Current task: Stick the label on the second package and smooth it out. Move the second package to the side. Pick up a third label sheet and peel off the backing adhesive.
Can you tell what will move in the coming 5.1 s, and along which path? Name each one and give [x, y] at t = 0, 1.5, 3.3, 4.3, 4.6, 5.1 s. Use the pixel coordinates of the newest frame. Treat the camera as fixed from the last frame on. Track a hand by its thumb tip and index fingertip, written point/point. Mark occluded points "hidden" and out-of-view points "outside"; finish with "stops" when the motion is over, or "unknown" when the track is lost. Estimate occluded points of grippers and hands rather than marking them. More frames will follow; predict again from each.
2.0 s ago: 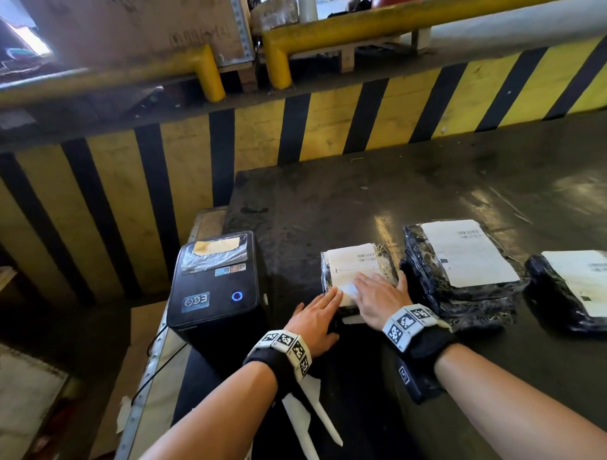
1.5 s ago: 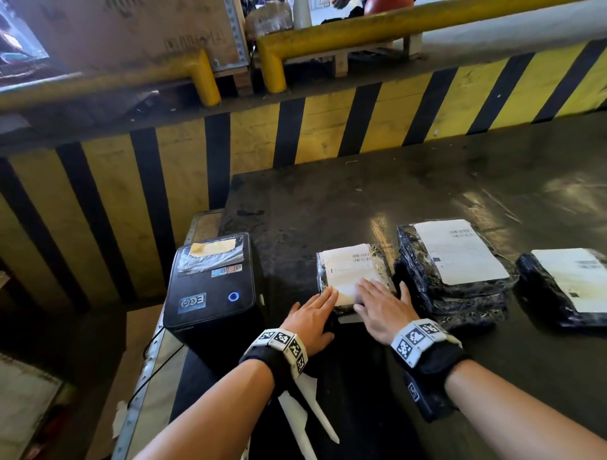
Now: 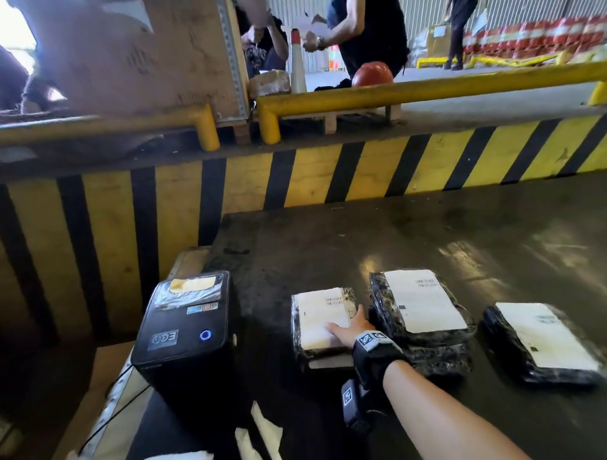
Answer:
white barcode shipping label: [180, 456] [180, 456] [180, 456] [180, 456] [180, 456] outside

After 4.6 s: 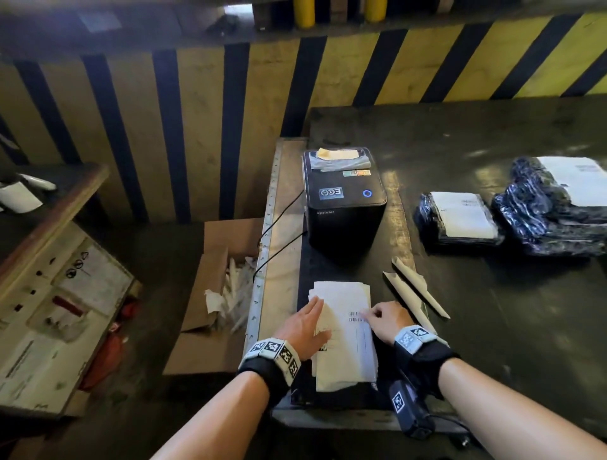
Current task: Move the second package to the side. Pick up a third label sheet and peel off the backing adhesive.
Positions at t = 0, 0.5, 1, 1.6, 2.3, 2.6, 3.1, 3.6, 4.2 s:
white barcode shipping label: [341, 332] [349, 326] [352, 321] [400, 287] [412, 245] [403, 217] [443, 228] [455, 264] [436, 246]
left hand: [329, 329]/[321, 294] [328, 330]/[322, 296] [337, 305]/[332, 270] [416, 232]/[417, 229] [442, 184]/[441, 187] [438, 147]/[435, 141] [450, 157]/[435, 170] [462, 192]/[452, 199] [448, 202]/[447, 213]
right hand: [359, 313]/[371, 329] [367, 310]/[374, 323] [375, 296]/[378, 305] [445, 234]/[443, 240] [474, 203]/[468, 213] [455, 174]/[447, 187] [445, 172]/[441, 179] [448, 206]/[446, 207] [445, 217]/[448, 221]

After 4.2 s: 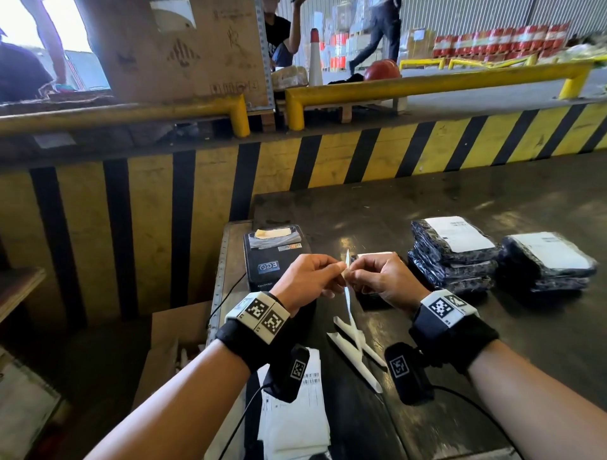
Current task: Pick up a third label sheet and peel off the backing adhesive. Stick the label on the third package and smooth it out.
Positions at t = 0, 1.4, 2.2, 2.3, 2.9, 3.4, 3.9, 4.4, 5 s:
white barcode shipping label: [349, 299] [269, 274] [277, 282] [287, 287] [381, 249] [405, 221] [391, 242] [389, 257] [388, 259]
pale label backing paper: hidden [353, 280] [341, 346] [338, 356] [343, 363] stops
left hand: [344, 262]/[347, 271] [228, 270]/[234, 268] [251, 257]/[257, 255] [261, 260]/[268, 257] [348, 213]/[351, 220] [372, 232]/[370, 236] [366, 254]/[363, 250] [365, 269]/[365, 267] [364, 271]/[365, 269]
right hand: [347, 274]/[347, 277] [390, 273]/[392, 268] [337, 330]/[336, 329] [341, 337]/[337, 337] [370, 246]/[368, 248] [409, 222]/[407, 219] [402, 245]/[397, 243] [404, 264]/[399, 265] [403, 264]/[395, 265]

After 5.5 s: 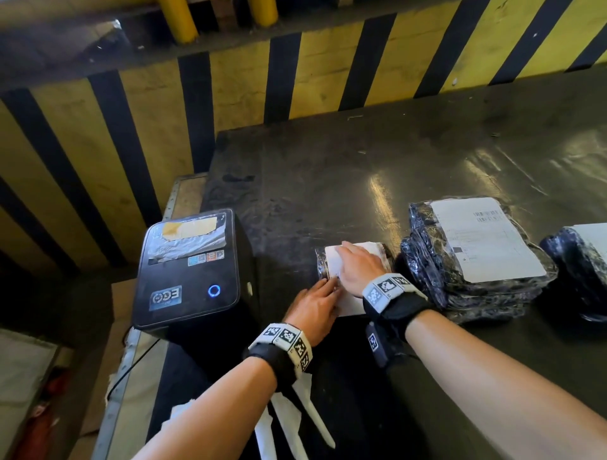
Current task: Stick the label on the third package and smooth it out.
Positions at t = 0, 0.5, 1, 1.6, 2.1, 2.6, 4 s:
left hand: [337, 308]/[342, 285] [338, 308]/[344, 284] [337, 312]/[341, 283] [331, 342]/[338, 299] [333, 342]/[341, 298] [333, 342]/[340, 298] [331, 327]/[339, 290]
right hand: [341, 267]/[337, 247] [346, 253]/[342, 248] [348, 259]/[343, 256] [340, 279]/[333, 265] [345, 284]/[339, 267] [343, 287]/[332, 267] [364, 297]/[361, 285]

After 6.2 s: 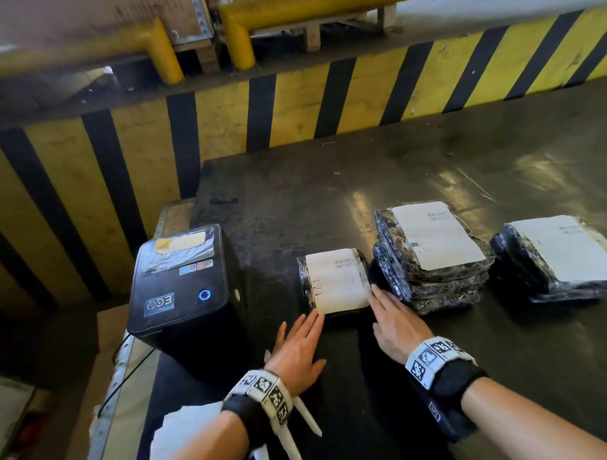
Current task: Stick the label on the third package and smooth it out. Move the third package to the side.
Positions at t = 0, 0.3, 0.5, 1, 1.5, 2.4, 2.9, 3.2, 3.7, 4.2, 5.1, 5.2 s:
black plastic-wrapped package with white label: [335, 282] hidden hidden hidden hidden hidden hidden hidden hidden [570, 235] stops
white barcode shipping label: [337, 281] hidden hidden hidden hidden hidden hidden hidden hidden [581, 231] stops

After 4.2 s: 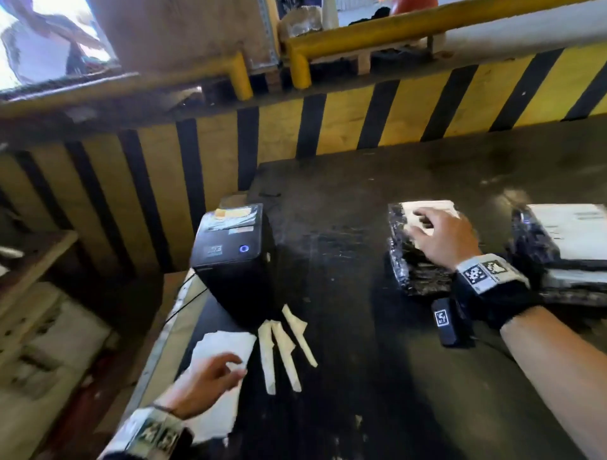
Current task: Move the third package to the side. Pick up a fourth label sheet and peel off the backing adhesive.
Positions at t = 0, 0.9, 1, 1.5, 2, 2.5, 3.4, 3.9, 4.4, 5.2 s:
white barcode label sheet: [221, 370] [221, 370] [221, 370] [227, 382] [232, 374] [229, 376] [221, 343] [208, 339] [212, 324] [235, 323]

